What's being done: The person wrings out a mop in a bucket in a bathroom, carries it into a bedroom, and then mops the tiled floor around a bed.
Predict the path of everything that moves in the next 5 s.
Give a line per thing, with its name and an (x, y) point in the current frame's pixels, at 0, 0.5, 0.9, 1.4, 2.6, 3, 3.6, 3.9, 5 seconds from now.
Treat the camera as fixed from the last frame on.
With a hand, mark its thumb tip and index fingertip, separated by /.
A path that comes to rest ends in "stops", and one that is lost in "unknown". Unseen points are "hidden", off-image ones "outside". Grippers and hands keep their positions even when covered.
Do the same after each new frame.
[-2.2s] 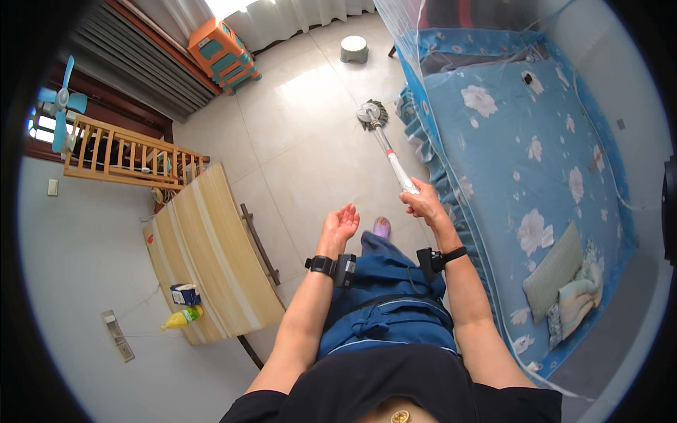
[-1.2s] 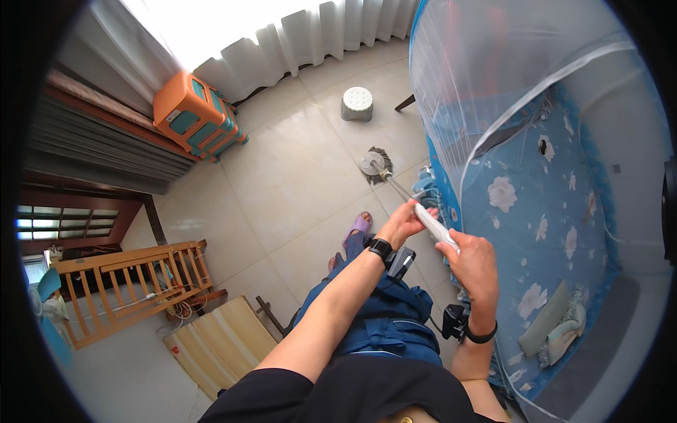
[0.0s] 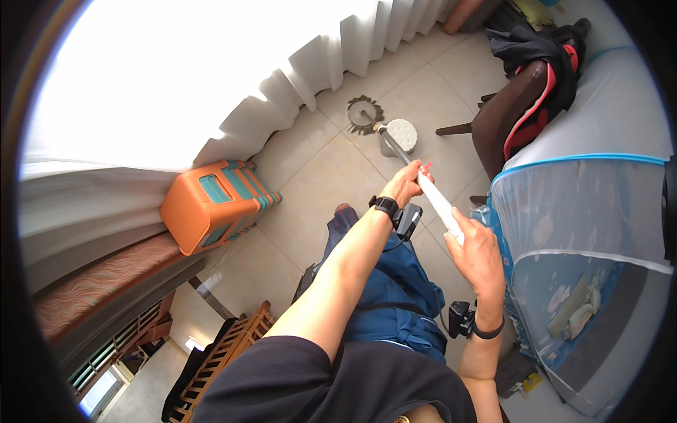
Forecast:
spin mop with white handle: (410, 164) (374, 121) (404, 83) (453, 42) (408, 116) (445, 70) (482, 22) (493, 9) (492, 5)
left hand: (418, 161)/(424, 166) (378, 130)/(385, 132) (403, 99)/(406, 100) (451, 68)/(455, 70) (411, 153)/(412, 159) (428, 103)/(432, 104) (478, 44)/(475, 47) (467, 30)/(470, 34) (473, 16)/(474, 19)
right hand: (450, 237)/(457, 210) (447, 157)/(441, 135) (477, 98)/(473, 81) (488, 53)/(496, 51) (420, 156)/(434, 167) (456, 89)/(459, 106) (481, 26)/(481, 43) (485, 16)/(486, 28) (488, 8)/(498, 17)

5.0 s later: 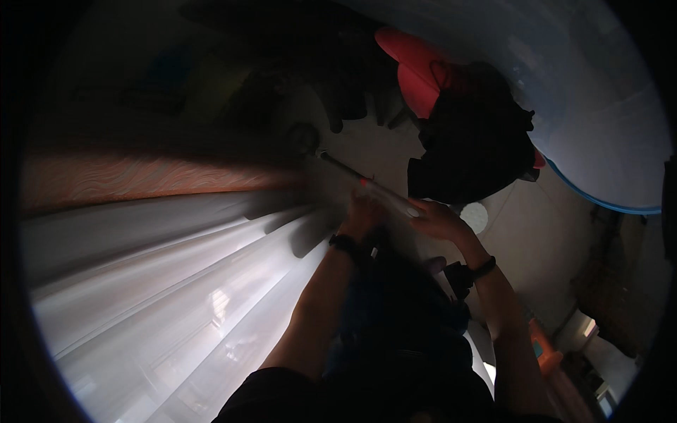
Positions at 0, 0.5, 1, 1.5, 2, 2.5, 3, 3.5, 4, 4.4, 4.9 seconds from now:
spin mop with white handle: (358, 178) (495, 273) (511, 280) (530, 259) (526, 243) (545, 234) (592, 241) (547, 249) (492, 268) (512, 268) (515, 252)
left hand: (380, 203)/(379, 198) (494, 264)/(490, 265) (495, 266)/(493, 264) (503, 256)/(504, 256) (500, 235)/(501, 236) (522, 223)/(519, 227) (586, 244)/(582, 237) (536, 236)/(528, 230) (488, 261)/(486, 253) (518, 253)/(513, 247) (537, 241)/(534, 236)
right hand: (412, 218)/(409, 193) (539, 324)/(542, 309) (548, 327)/(550, 314) (571, 284)/(566, 283) (581, 264)/(578, 264) (597, 254)/(597, 251) (641, 240)/(639, 241) (603, 255)/(597, 242) (553, 275)/(544, 261) (570, 269)/(561, 256) (564, 265)/(562, 251)

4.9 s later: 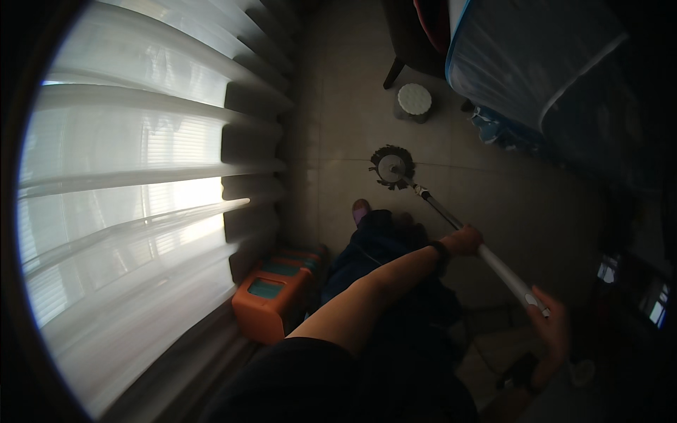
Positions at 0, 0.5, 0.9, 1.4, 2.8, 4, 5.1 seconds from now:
spin mop with white handle: (461, 229) (405, 173) (353, 140) (381, 213) (418, 199) (454, 265) (443, 267)
left hand: (475, 255)/(475, 247) (412, 182)/(412, 175) (365, 162)/(370, 146) (392, 209)/(390, 204) (423, 207)/(426, 193) (476, 273)/(473, 264) (468, 263)/(464, 254)
right hand: (531, 306)/(534, 288) (462, 242)/(463, 223) (392, 198)/(394, 177) (454, 276)/(449, 252) (463, 245)/(457, 230) (507, 300)/(504, 288) (502, 292)/(499, 280)

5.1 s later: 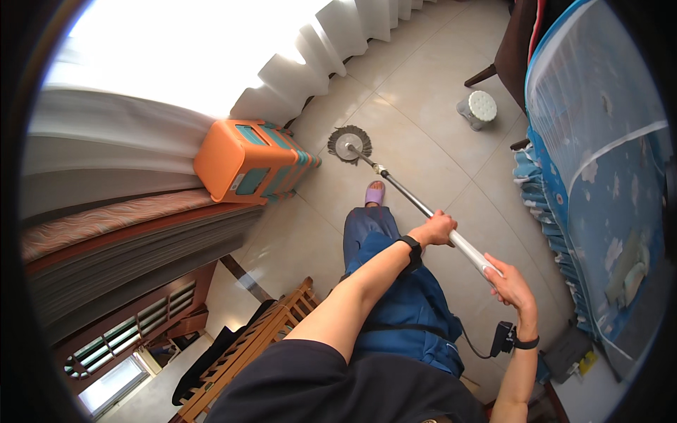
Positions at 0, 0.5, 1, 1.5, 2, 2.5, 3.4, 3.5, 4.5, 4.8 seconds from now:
spin mop with white handle: (425, 210) (459, 235) (420, 141) (443, 86) (426, 120) (443, 222) (340, 246) (342, 249) (270, 290) (292, 280)
left hand: (450, 247)/(451, 234) (472, 273)/(471, 263) (443, 166)/(444, 163) (450, 119)/(457, 115) (440, 157)/(443, 147) (471, 246)/(463, 230) (389, 259)/(381, 251) (391, 261)/(384, 253) (305, 277)/(297, 275) (335, 260)/(326, 258)
right hand: (489, 271)/(488, 259) (507, 310)/(506, 296) (487, 184)/(489, 174) (461, 133)/(473, 132) (466, 191)/(471, 172) (516, 284)/(516, 259) (396, 302)/(402, 278) (398, 303)/(404, 280) (279, 291)/(276, 280) (309, 283)/(303, 269)

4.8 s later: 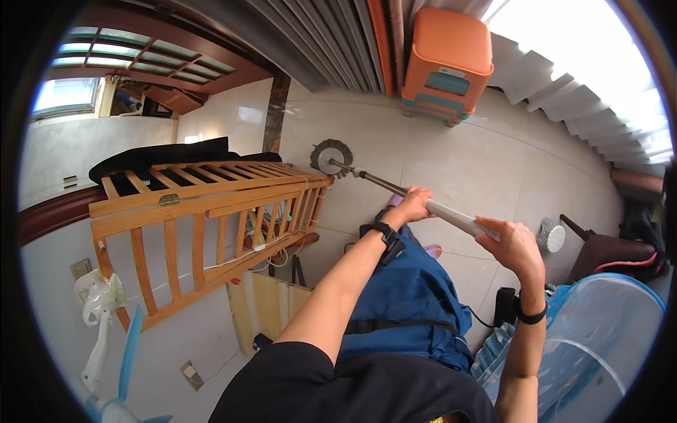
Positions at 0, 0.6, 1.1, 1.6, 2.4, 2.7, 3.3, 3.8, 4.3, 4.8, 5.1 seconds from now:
spin mop with white handle: (404, 194) (507, 271) (534, 221) (556, 184) (544, 281) (541, 281) (496, 366) (453, 403) (468, 394) (510, 377) (510, 383)
left hand: (436, 216)/(430, 205) (505, 297)/(506, 291) (516, 239)/(520, 238) (535, 205)/(539, 204) (508, 300)/(515, 297) (503, 279)/(511, 277) (464, 356)/(470, 355) (421, 396)/(427, 395) (441, 391)/(446, 388) (490, 370)/(493, 371) (487, 376)/(492, 375)
right hand: (482, 239)/(483, 221) (536, 348)/(539, 340) (543, 305)/(550, 289) (574, 257)/(577, 247) (535, 348)/(537, 342) (542, 350)/(533, 342) outside outside outside outside/(486, 419) outside

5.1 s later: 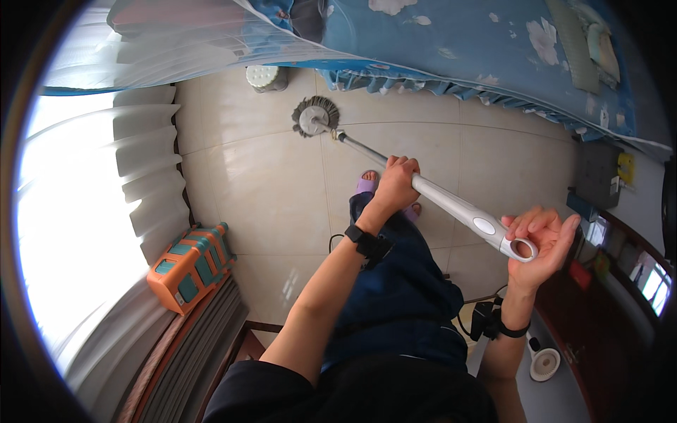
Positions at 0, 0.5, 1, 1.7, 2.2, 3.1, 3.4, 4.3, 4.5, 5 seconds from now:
spin mop with white handle: (398, 170) (473, 177) (570, 217) (556, 229) (440, 211) (523, 258) (518, 258) (262, 224) (272, 236) (415, 240)
left hand: (421, 184)/(416, 176) (473, 184)/(472, 177) (556, 236)/(559, 229) (551, 242)/(551, 235) (437, 197)/(437, 192) (533, 261)/(532, 254) (524, 265)/(524, 261) (292, 214)/(287, 208) (304, 224)/(296, 213) (453, 232)/(443, 223)
right hand: (580, 221)/(535, 233) (600, 224)/(578, 241) (614, 294)/(602, 299) (620, 281)/(611, 289) (562, 217)/(545, 241) (610, 316)/(594, 323) (598, 311)/(585, 316) (306, 265)/(306, 250) (323, 269)/(327, 262) (510, 283)/(513, 262)

